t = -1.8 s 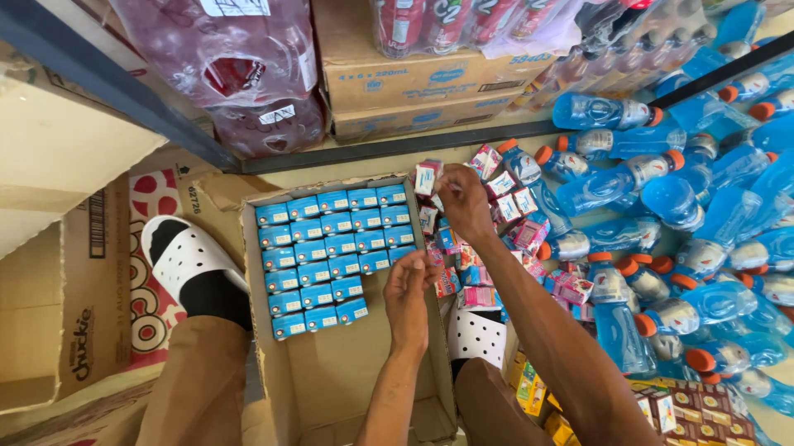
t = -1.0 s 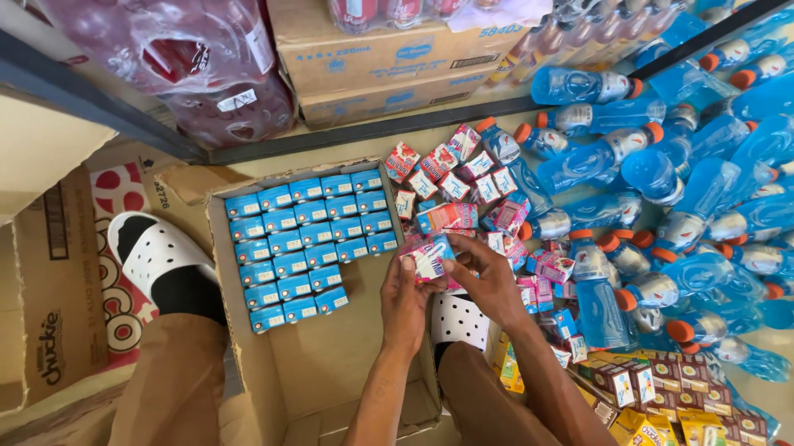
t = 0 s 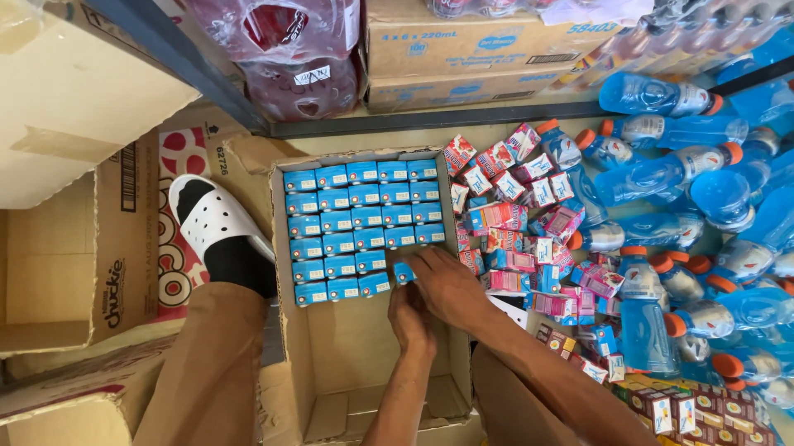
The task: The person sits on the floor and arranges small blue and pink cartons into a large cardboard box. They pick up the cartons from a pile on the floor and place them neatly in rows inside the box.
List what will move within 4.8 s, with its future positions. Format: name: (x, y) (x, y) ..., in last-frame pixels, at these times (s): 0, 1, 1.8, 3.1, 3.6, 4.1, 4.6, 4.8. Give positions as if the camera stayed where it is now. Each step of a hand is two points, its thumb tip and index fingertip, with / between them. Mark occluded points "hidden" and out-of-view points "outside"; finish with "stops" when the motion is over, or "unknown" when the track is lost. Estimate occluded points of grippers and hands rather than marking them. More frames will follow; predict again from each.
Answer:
pink carton with blue top: (406, 271) (406, 255) stops
red-pink carton with blue top: (496, 217) (496, 217) (494, 211) (437, 281) (399, 280) stops
left hand: (401, 286)/(412, 274) (405, 278)/(416, 265) (500, 249)/(469, 227) (425, 301)/(407, 287) (385, 292)/(385, 287) (383, 289)/(382, 284) (395, 287)/(390, 284) (395, 287)/(391, 284)
right hand: (420, 285)/(404, 261) (431, 267)/(428, 257) (506, 231)/(524, 190) (455, 299)/(451, 265) (416, 288)/(412, 269) (420, 291)/(416, 279) (413, 290)/(415, 283) (410, 288)/(414, 284)

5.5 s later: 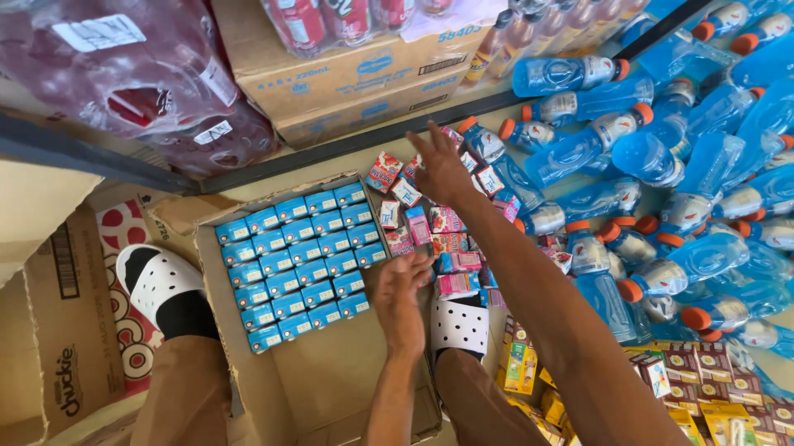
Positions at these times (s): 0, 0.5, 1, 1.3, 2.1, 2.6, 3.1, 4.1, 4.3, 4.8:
strawberry carton with blue top: (416, 170) (434, 211) (446, 253) (459, 258) (387, 283) (374, 274) stops
left hand: (393, 266)/(411, 261) (438, 255)/(426, 237) (450, 266)/(440, 245) (454, 272)/(442, 247) (396, 315)/(383, 305) (395, 295)/(391, 278) (397, 295)/(391, 278) (454, 247)/(443, 227) (452, 251)/(443, 236) (440, 251)/(442, 238)
right hand: (418, 171)/(411, 132) (438, 230)/(434, 198) (475, 275)/(476, 244) (470, 261)/(473, 237) (406, 297)/(387, 271) (389, 279)/(390, 269) (394, 285)/(388, 275) (442, 175)/(449, 130) (442, 169)/(448, 128) (448, 160)/(452, 134)

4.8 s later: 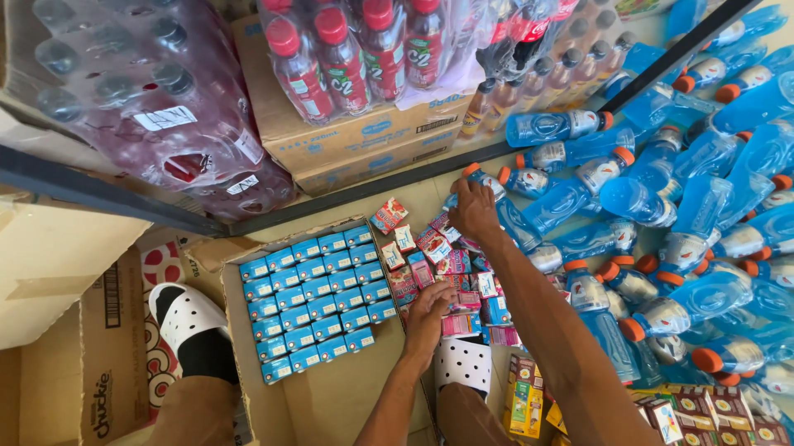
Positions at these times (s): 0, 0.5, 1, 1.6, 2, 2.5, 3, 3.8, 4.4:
pink carton with blue top: (454, 202) (458, 278) (445, 287) (443, 298) (406, 328) (398, 346) (394, 332) stops
strawberry carton with blue top: (390, 216) (390, 216) (390, 216) (390, 216) (390, 216) (390, 216) (390, 216) (387, 219) (421, 229)
left hand: (446, 296)/(448, 283) (453, 295)/(453, 276) (450, 295)/(443, 278) (445, 316)/(432, 284) (410, 349)/(384, 326) (406, 361)/(400, 346) (403, 348)/(409, 344) (431, 305)/(433, 293) (440, 293)/(423, 274)
right hand: (454, 210)/(456, 188) (469, 279)/(472, 264) (454, 291)/(447, 266) (446, 306)/(448, 277) (412, 342)/(407, 306) (401, 357)/(383, 341) (397, 346)/(390, 334) (391, 234)/(381, 208) (427, 240)/(435, 220)

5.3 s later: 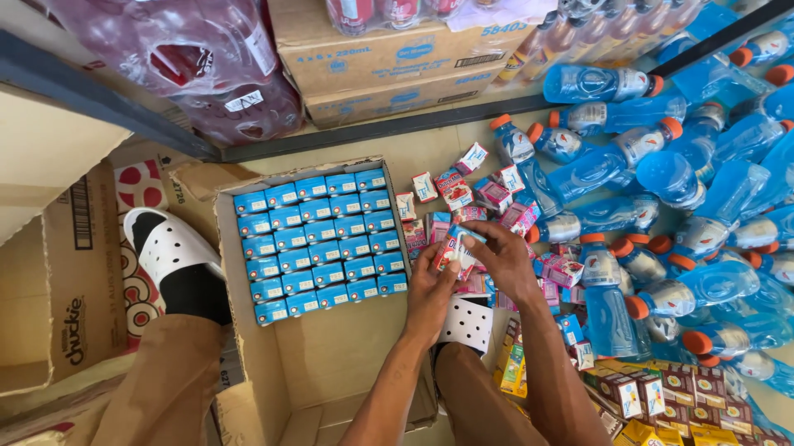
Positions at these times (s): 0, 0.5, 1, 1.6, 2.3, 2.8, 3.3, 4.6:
strawberry carton with blue top: (458, 250) (422, 269) (331, 318) (270, 343) (277, 334) stops
pink carton with blue top: (493, 195) (493, 195) (493, 195) (493, 195) (493, 195) (493, 195) (493, 195) (480, 269)
left hand: (455, 264)/(446, 244) (414, 282)/(408, 264) (332, 332)/(322, 304) (274, 354)/(281, 336) (280, 344)/(283, 334) (315, 321)/(329, 320) (415, 271)/(428, 275) (503, 283)/(493, 250)
right hand: (467, 242)/(465, 227) (430, 258)/(430, 240) (345, 337)/(329, 303) (283, 354)/(270, 334) (322, 356)/(297, 335) (392, 248)/(386, 239) (511, 206)/(523, 181) (509, 271)/(513, 238)

